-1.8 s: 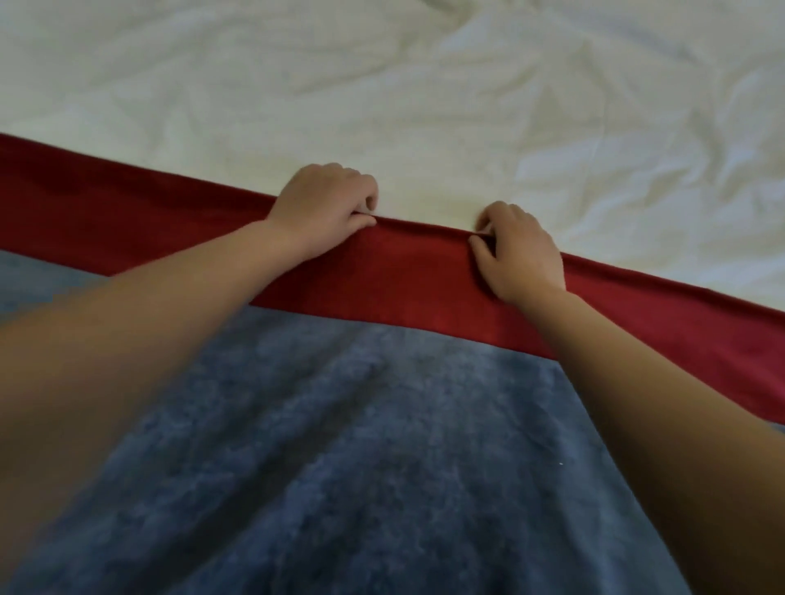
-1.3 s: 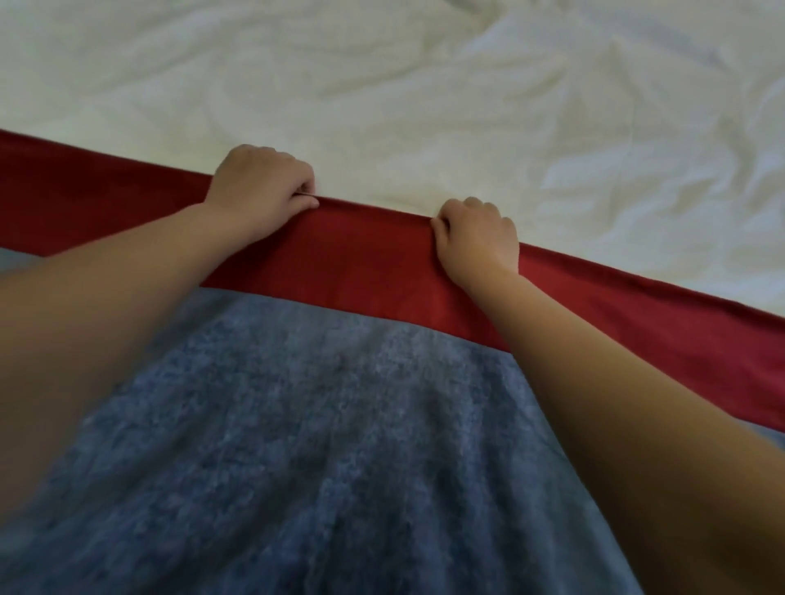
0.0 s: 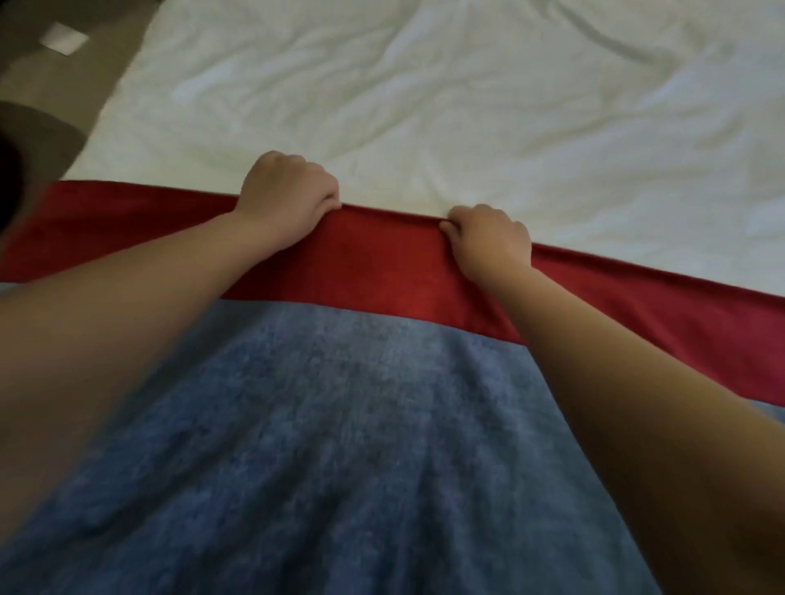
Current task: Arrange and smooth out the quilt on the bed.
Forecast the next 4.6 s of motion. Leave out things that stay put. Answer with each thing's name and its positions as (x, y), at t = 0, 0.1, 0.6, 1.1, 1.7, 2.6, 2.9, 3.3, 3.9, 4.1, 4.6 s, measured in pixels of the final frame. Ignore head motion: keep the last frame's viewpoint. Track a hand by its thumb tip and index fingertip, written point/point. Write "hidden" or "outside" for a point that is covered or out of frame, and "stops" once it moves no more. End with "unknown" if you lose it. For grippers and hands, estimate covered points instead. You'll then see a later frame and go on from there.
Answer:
blue-gray bed runner with red stripe: (626, 460) (630, 457) (579, 428) (431, 391) (321, 384) (335, 388) (377, 395) (480, 425) (619, 450) (639, 448) (679, 505)
left hand: (337, 197)/(328, 202) (343, 200)/(332, 203) (209, 197)/(203, 199) (167, 180)/(161, 181) (100, 145)/(107, 143) (111, 136)/(120, 141) (193, 155)/(187, 154) (260, 159)/(247, 166) (357, 193)/(345, 193) (362, 191)/(353, 195) (340, 221)/(325, 184)
right hand: (446, 216)/(453, 221) (445, 218)/(452, 221) (342, 212)/(350, 205) (270, 190)/(289, 195) (188, 155)/(210, 167) (249, 164)/(273, 174) (289, 180)/(309, 189) (381, 201)/(401, 213) (501, 228)/(518, 242) (517, 221)/(524, 241) (428, 226)/(449, 212)

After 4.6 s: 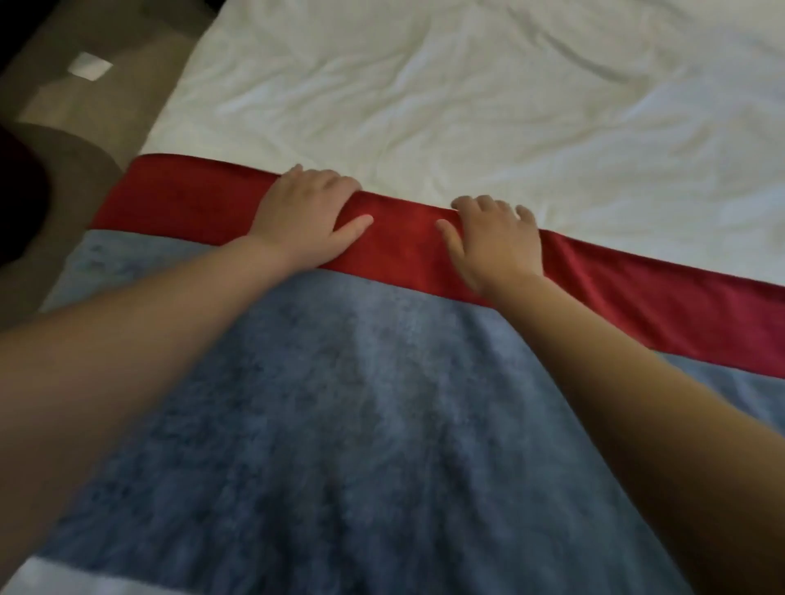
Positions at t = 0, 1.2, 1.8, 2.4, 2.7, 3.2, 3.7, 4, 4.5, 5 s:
blue-gray bed runner with red stripe: (662, 442) outside outside outside (725, 593) (721, 547) (746, 547) (773, 554) (754, 530) outside
left hand: (370, 215)/(354, 186) (30, 580)/(38, 589) outside outside outside outside outside outside outside outside
right hand: (443, 219)/(460, 209) outside outside outside outside outside outside outside outside outside

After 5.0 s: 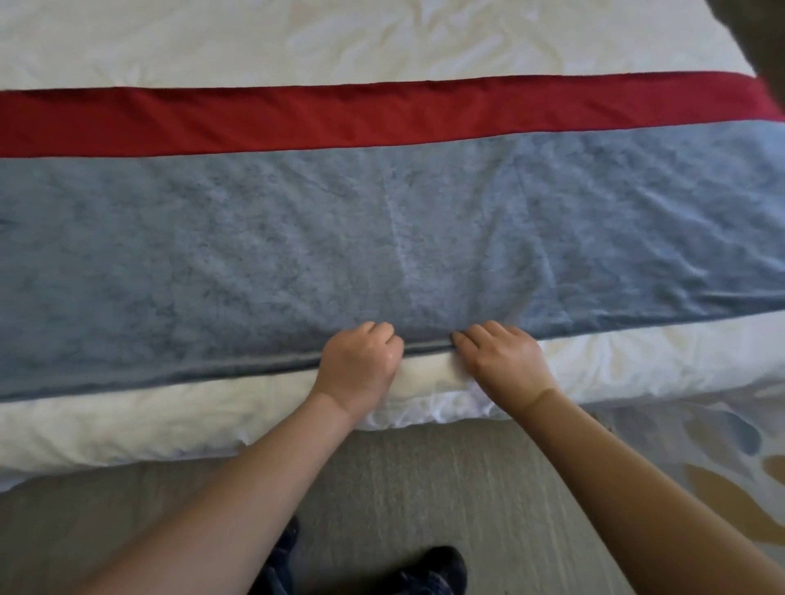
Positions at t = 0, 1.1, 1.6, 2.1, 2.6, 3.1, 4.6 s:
blue-gray bed runner with red stripe: (245, 221) (302, 212) (375, 209) (420, 204) (459, 195) (551, 199) (413, 209)
left hand: (362, 376)/(376, 371) (517, 353)/(530, 354) (608, 340)/(623, 339) (626, 349)/(651, 345) (669, 337)/(699, 334) (746, 335)/(784, 332) (390, 378)/(384, 370)
right hand: (487, 354)/(470, 344) (606, 335)/(597, 332) (691, 320)/(682, 318) (723, 328)/(721, 324) (767, 324)/(761, 324) outside (483, 364)/(474, 356)

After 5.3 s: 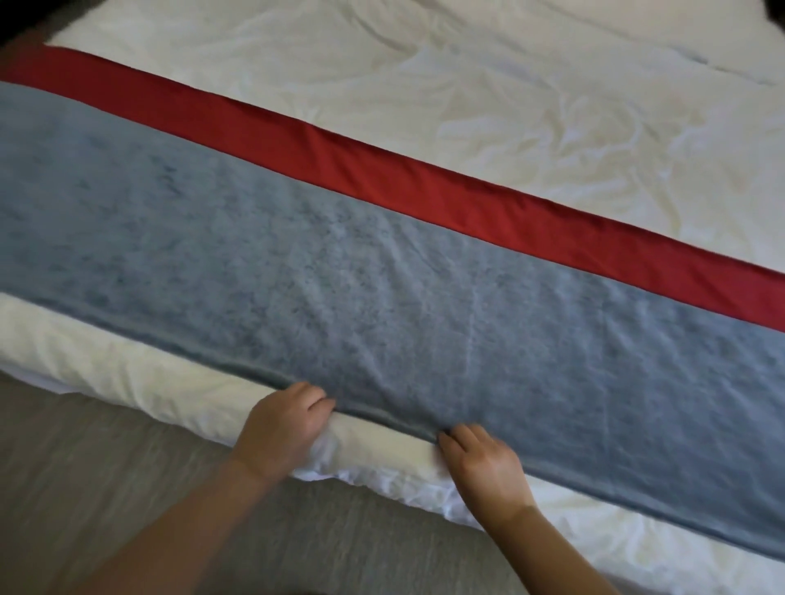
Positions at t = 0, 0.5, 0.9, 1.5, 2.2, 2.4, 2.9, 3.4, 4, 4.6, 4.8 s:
blue-gray bed runner with red stripe: (454, 294) (468, 284) (467, 283) (459, 271) (400, 229) (392, 230) (393, 240) (422, 274) (471, 269) (488, 262) (492, 263)
left hand: (330, 441)/(319, 417) (369, 263)/(365, 260) (423, 167)/(425, 159) (401, 153)/(398, 154) (318, 134)/(310, 129) (301, 121)/(294, 123) (261, 99)/(259, 105) (482, 175)/(477, 178) (564, 204)/(555, 203) (622, 220)/(611, 220) (624, 218)/(615, 223)
right hand: (462, 475)/(448, 450) (473, 270)/(481, 284) (500, 184)/(503, 173) (485, 184)/(485, 185) (386, 146)/(397, 151) (371, 141)/(379, 148) (375, 144)/(380, 151) (526, 194)/(528, 196) (618, 222)/(621, 227) (713, 251)/(711, 260) (708, 250)/(712, 261)

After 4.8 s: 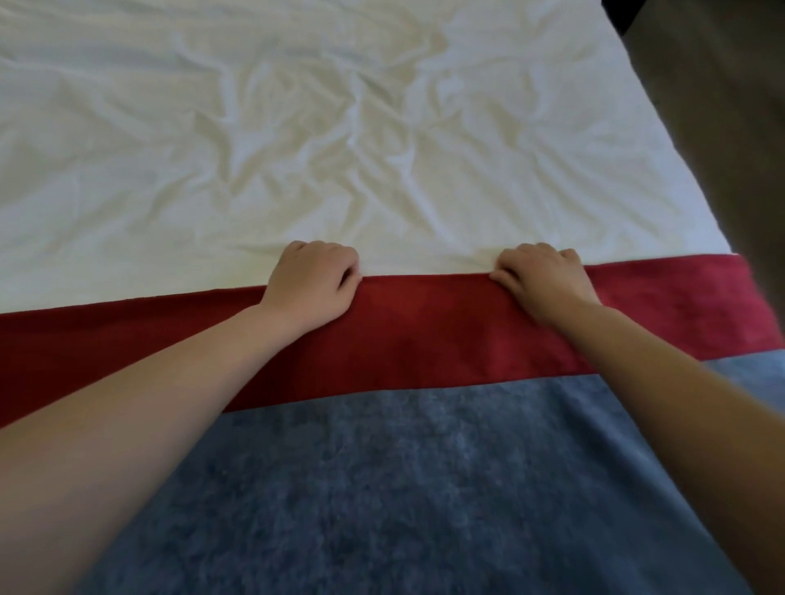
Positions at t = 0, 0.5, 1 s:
blue-gray bed runner with red stripe: (110, 497) (163, 480) (100, 515)
left hand: (356, 269)/(348, 279) (415, 265)/(405, 279) (288, 291)/(284, 291)
right hand: (491, 267)/(505, 275) (572, 256)/(577, 264) (411, 264)/(415, 265)

